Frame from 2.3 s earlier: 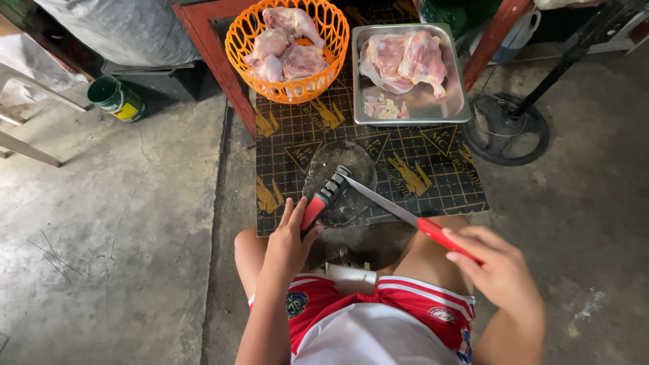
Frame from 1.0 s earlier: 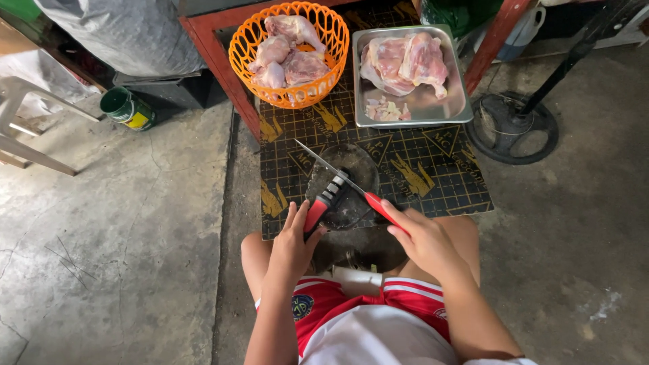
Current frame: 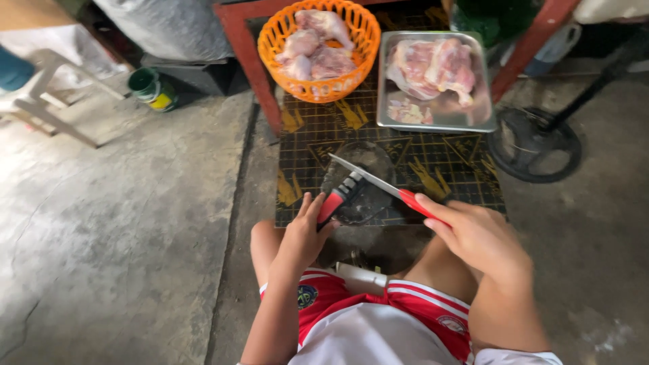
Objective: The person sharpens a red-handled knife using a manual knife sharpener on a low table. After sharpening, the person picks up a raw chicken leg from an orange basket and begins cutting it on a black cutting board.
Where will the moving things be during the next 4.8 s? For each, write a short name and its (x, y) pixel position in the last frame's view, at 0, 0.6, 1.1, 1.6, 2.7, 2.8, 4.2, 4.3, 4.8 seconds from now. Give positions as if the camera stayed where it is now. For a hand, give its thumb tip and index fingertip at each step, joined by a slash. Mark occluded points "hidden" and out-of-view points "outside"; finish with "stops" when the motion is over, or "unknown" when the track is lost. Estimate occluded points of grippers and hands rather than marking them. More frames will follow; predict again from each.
red-handled knife: (393, 192) (363, 164) (409, 199) hidden (372, 178) (383, 188) (428, 201) (428, 196) (398, 188)
right hand: (432, 224)/(419, 196) (392, 203)/(387, 178) (439, 239)/(436, 215) unknown

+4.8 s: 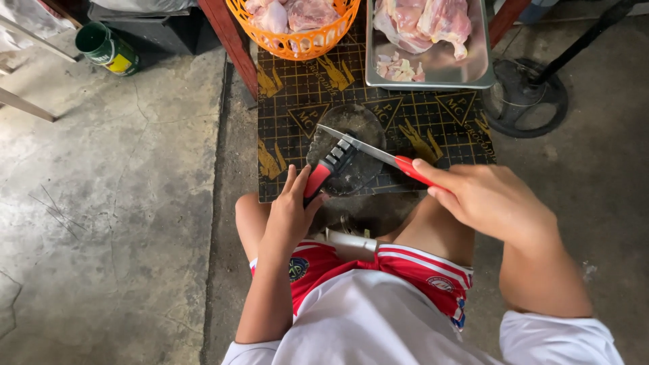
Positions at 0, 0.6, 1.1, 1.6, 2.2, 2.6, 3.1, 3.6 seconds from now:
red-handled knife: (385, 158) (412, 184) (415, 170) (392, 152) (393, 173) (421, 193) (450, 190) (464, 156)
red and black knife sharpener: (326, 168) (327, 169) (328, 169) (317, 172) (313, 171) (314, 167) (271, 150) (263, 142)
left hand: (325, 197)/(307, 166) (323, 196)/(306, 165) (325, 197)/(308, 166) (325, 196)/(309, 166) (322, 194)/(305, 166) (318, 193)/(303, 165) (268, 172)/(249, 152) (285, 164)/(258, 137)
right hand: (440, 192)/(414, 165) (461, 229)/(448, 199) (480, 208)/(447, 177) (444, 181)/(410, 154) (434, 212)/(418, 183) (469, 233)/(455, 205) (485, 231)/(487, 204) (472, 203)/(471, 172)

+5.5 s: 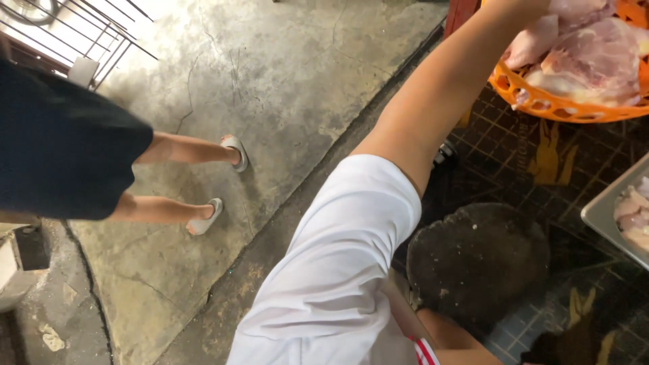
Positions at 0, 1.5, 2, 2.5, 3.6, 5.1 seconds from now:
red-handled knife: hidden outside outside outside (642, 327) (512, 320)
raw chicken leg: hidden hidden (484, 211) (480, 261) (480, 249) (482, 258)

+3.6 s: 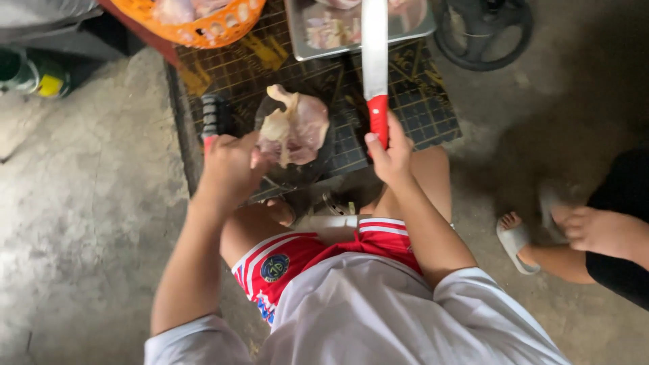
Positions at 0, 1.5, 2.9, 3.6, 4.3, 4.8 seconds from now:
red-handled knife: (376, 73) (348, 140) (319, 175) (316, 176) stops
left hand: (266, 160)/(260, 140) (293, 159)/(288, 155) (280, 172)/(278, 171) (282, 169)/(279, 173) (276, 170)/(276, 176) (282, 174)/(281, 179)
right hand: (374, 132)/(384, 108) (373, 195)/(375, 173) (353, 218)/(342, 195) (350, 220)/(337, 199) (351, 218)/(334, 189) (345, 217)/(331, 196)

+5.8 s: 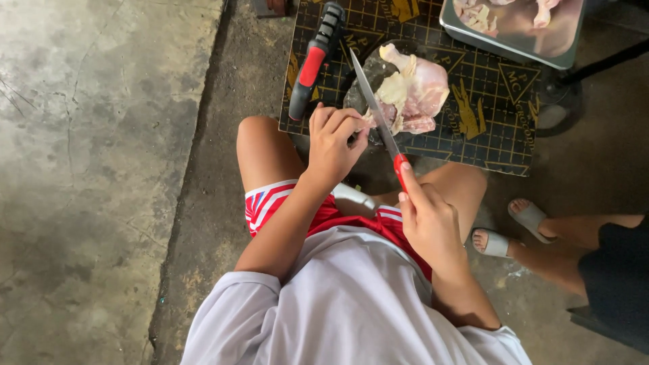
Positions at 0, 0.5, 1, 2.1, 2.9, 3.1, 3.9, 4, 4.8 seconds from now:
red-handled knife: (390, 142) (387, 142) (397, 164) (384, 129) (381, 128) (380, 126) (406, 169) (410, 172) (523, 156)
small chicken scrap: hidden hidden hidden hidden hidden hidden (367, 121) (368, 123) (448, 44)
left hand: (363, 128)/(362, 127) (362, 130)/(363, 128) (360, 130)/(359, 129) (360, 129)/(358, 132) (359, 130)/(359, 130) (359, 130)/(358, 131) (359, 128)/(358, 132) (359, 127)/(358, 131) (443, 40)/(435, 47)
right hand: (403, 195)/(401, 167) (400, 191)/(392, 160) (418, 219)/(409, 184) (395, 182)/(395, 153) (393, 182)/(390, 151) (395, 180)/(392, 149) (425, 223)/(418, 189) (431, 228)/(423, 193) (515, 223)/(542, 191)

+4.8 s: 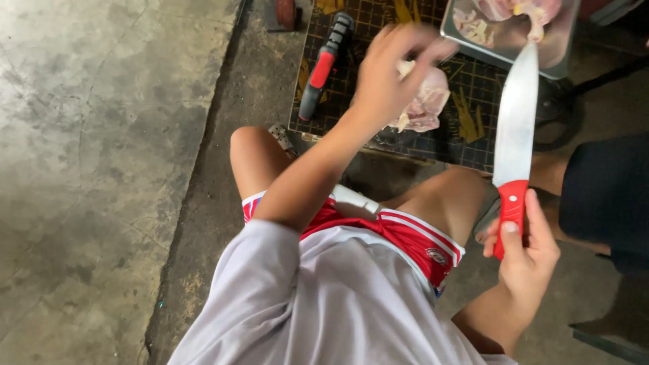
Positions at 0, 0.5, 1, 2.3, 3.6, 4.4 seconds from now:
red-handled knife: (514, 157) (557, 188) (470, 150) (434, 155) (432, 152) (414, 156)
raw chicken leg: (424, 99) (424, 99) (410, 92) stops
small chicken scrap: (443, 54) (494, 7) (464, 19) hidden hidden hidden
left hand: (437, 46)/(429, 52) (496, 4)/outside (387, 91)/(410, 74) (376, 97)/(383, 89) (385, 106)/(391, 100) (377, 100)/(375, 95)
right hand: (507, 221)/(533, 190) (538, 243)/(567, 221) (469, 210)/(487, 181) (441, 210)/(450, 183) (434, 210)/(443, 181) (415, 223)/(428, 185)

